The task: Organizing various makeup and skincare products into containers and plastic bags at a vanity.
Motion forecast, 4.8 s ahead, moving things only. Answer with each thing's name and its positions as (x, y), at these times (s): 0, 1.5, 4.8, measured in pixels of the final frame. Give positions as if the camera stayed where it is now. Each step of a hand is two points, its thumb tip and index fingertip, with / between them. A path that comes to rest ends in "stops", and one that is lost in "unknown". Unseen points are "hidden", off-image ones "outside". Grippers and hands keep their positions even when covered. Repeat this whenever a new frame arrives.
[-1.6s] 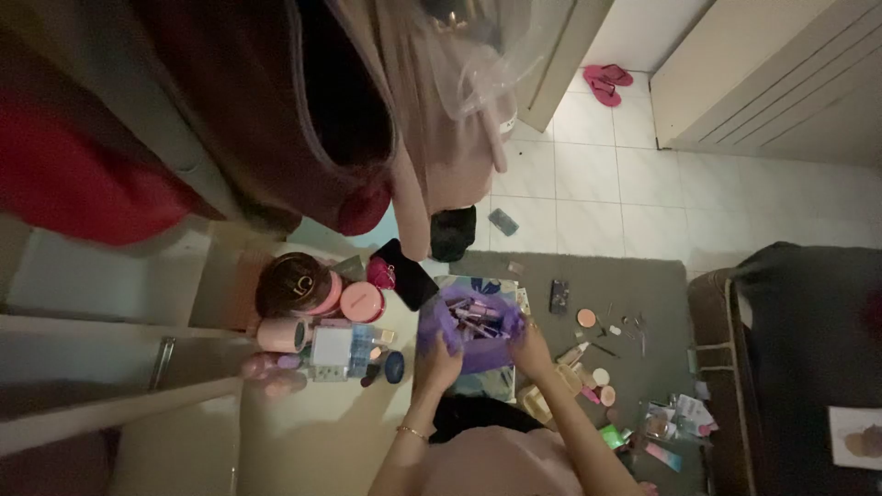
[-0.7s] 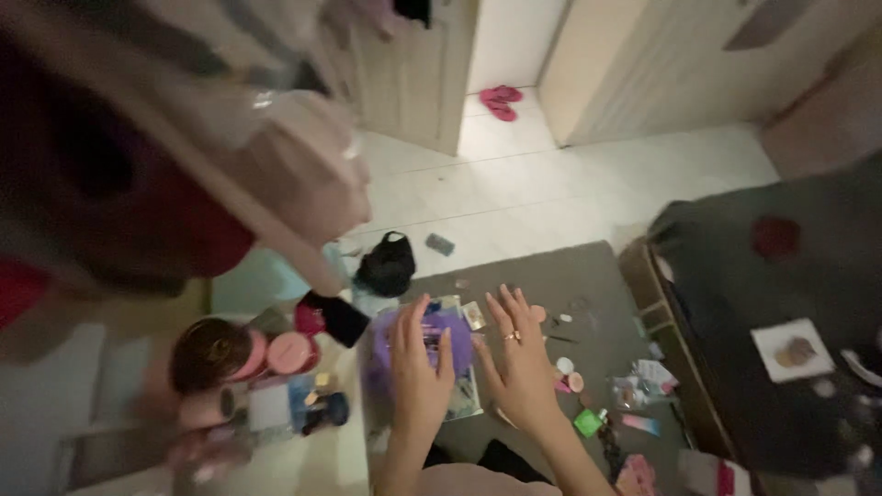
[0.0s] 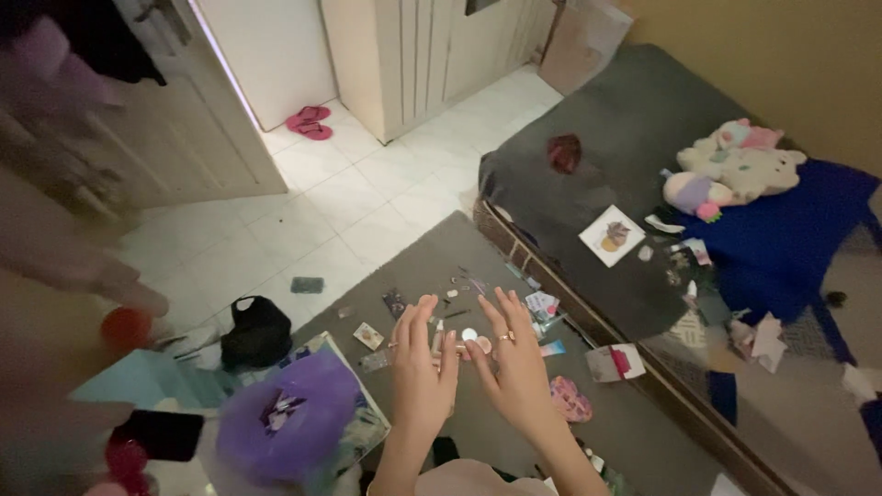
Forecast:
cream divided organizer tray: (479, 390) (479, 390) (479, 335)
left hand: (449, 332)/(432, 300) (486, 352)/(468, 325) (458, 361)/(453, 344)
right hand: (470, 343)/(483, 300) (501, 352)/(516, 317) (509, 340)/(511, 332)

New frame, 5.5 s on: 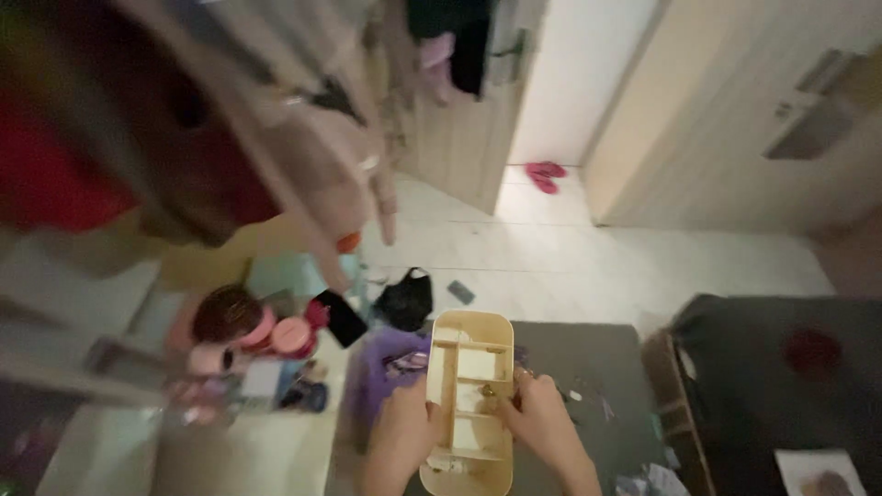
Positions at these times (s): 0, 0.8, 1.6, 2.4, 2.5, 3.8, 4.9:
cream divided organizer tray: (469, 402) outside outside outside outside outside outside
left hand: (438, 404)/(435, 386) outside outside outside outside outside (360, 408)/(346, 384)
right hand: (501, 398)/(507, 394) outside outside (313, 493)/(316, 478) outside/(268, 474) outside/(290, 481) (363, 378)/(362, 380)

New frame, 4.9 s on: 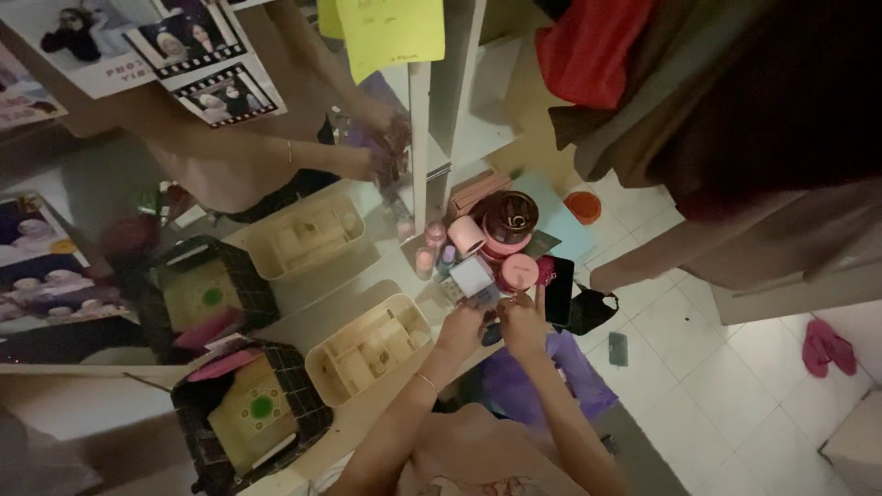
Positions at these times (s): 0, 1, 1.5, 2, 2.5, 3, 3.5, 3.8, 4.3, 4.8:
cosmetic tube with round gold cap: hidden (460, 278) (445, 283) (363, 311) (299, 371) (309, 381) stops
dark red cosmetic tube: hidden hidden hidden (403, 305) (336, 359) stops
left hand: (481, 328)/(491, 303) (471, 281)/(468, 263) (450, 293)/(450, 274) (376, 317)/(366, 295) (311, 371)/(305, 359) (321, 380)/(317, 364) stops
right hand: (505, 313)/(502, 312) (494, 320)/(494, 300) (473, 320)/(471, 305) (393, 319)/(393, 300) (328, 374)/(315, 363) (339, 374)/(329, 365) (344, 377)/(321, 364) (341, 377)/(321, 364) (334, 379)/(321, 367) (334, 378)/(316, 362)

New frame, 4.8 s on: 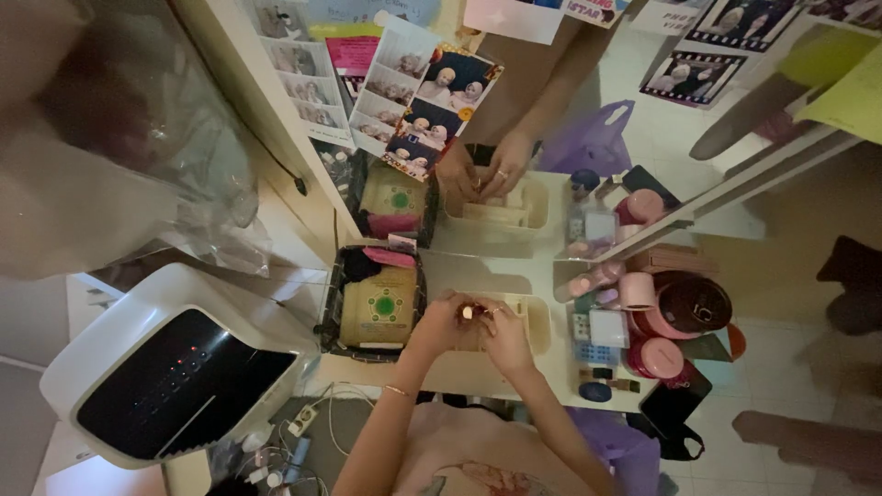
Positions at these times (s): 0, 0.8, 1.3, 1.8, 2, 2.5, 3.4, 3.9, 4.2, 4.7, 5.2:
cosmetic tube with round gold cap: (467, 313) (465, 316) (465, 329) (468, 331) (467, 331) (471, 332) (470, 339) stops
dark red cosmetic tube: (480, 311) (479, 312) (481, 326) (486, 330) (486, 326) (484, 332) (482, 344) stops
small bottle with square gold cap: (626, 384) (626, 384) (626, 384) (626, 384) (626, 384) (626, 384) (626, 384) (626, 384) (626, 384) (637, 379) (652, 386)
small bottle with black cap: (601, 373) (601, 373) (601, 373) (601, 373) (601, 373) (601, 373) (601, 373) (609, 369) (612, 367) (617, 364) (633, 369)
left hand: (471, 320)/(474, 300) (475, 322)/(465, 303) (480, 346)/(457, 321) (472, 345)/(472, 326) (472, 342)/(471, 323) (474, 344)/(482, 321) (503, 351)/(507, 312) (623, 378)/(632, 368) (622, 387)/(643, 376) (608, 375)/(621, 366) (633, 376)/(650, 366)
right hand: (484, 321)/(479, 299) (482, 320)/(481, 302) (481, 335)/(481, 321) (486, 340)/(478, 322) (491, 331)/(486, 317) (486, 337)/(481, 327) (517, 353)/(516, 320) (644, 393)/(658, 380) (646, 409)/(662, 396) (631, 385)/(645, 371) (654, 391)/(672, 381)

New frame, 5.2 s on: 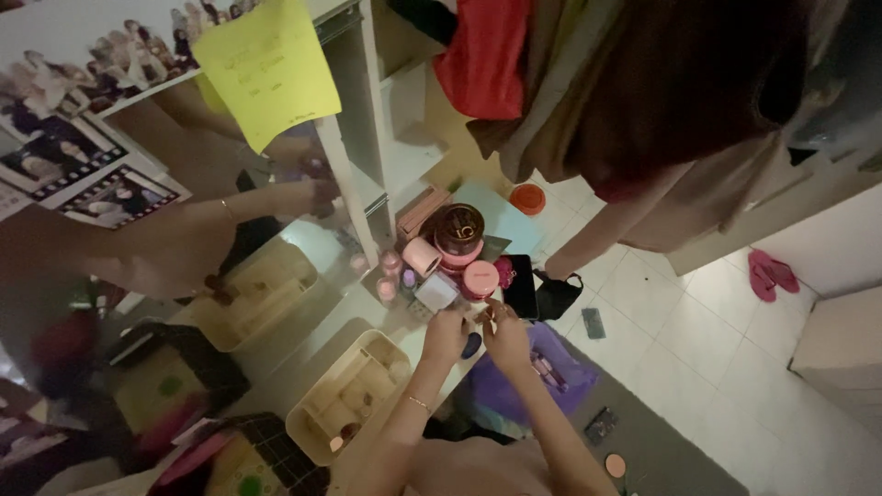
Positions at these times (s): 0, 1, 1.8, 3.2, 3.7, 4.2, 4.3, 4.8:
small bottle with square gold cap: (484, 314) (300, 396) (324, 400) (330, 409) hidden hidden hidden hidden
small bottle with black cap: (462, 318) (274, 419) (303, 429) hidden hidden (298, 411) stops
left hand: (465, 324)/(468, 305) (283, 424)/(274, 398) (306, 435)/(305, 416) (325, 428)/(310, 405) (322, 373)/(302, 348) (483, 327)/(484, 299) (506, 328)/(512, 301) (552, 348)/(560, 331)
right hand: (486, 318)/(488, 299) (311, 404)/(291, 382) (328, 412)/(308, 399) (339, 414)/(311, 397) (344, 365)/(331, 333) (496, 332)/(509, 295) (523, 335)/(541, 301) (566, 363)/(575, 344)

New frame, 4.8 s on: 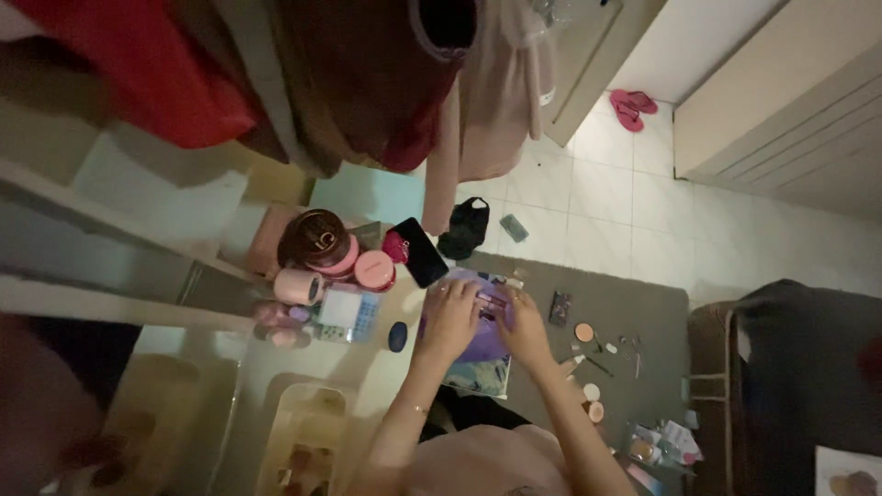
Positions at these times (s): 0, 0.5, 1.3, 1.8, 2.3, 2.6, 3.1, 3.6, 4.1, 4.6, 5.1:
purple plastic bag of cosmetics: (480, 314) (480, 330) (467, 344) (467, 339) (479, 347) (476, 349) (471, 340) (477, 338) (487, 358) (496, 382) (499, 425)
left hand: (476, 306)/(476, 286) (448, 342)/(450, 333) (447, 341)/(442, 341) (450, 323)/(442, 333) (446, 316)/(439, 316) (457, 332)/(444, 314) (454, 328)/(442, 311) (461, 317)/(457, 303) (507, 309)/(510, 292) (475, 386)/(491, 317) outside
right hand: (497, 308)/(497, 287) (508, 349)/(510, 325) (509, 348)/(519, 349) (511, 326)/(513, 333) (522, 318)/(520, 329) (506, 337)/(512, 325) (511, 317)/(515, 321) (516, 313)/(521, 325) (542, 303)/(536, 302) (613, 322)/(612, 306) (636, 306)/(658, 294)

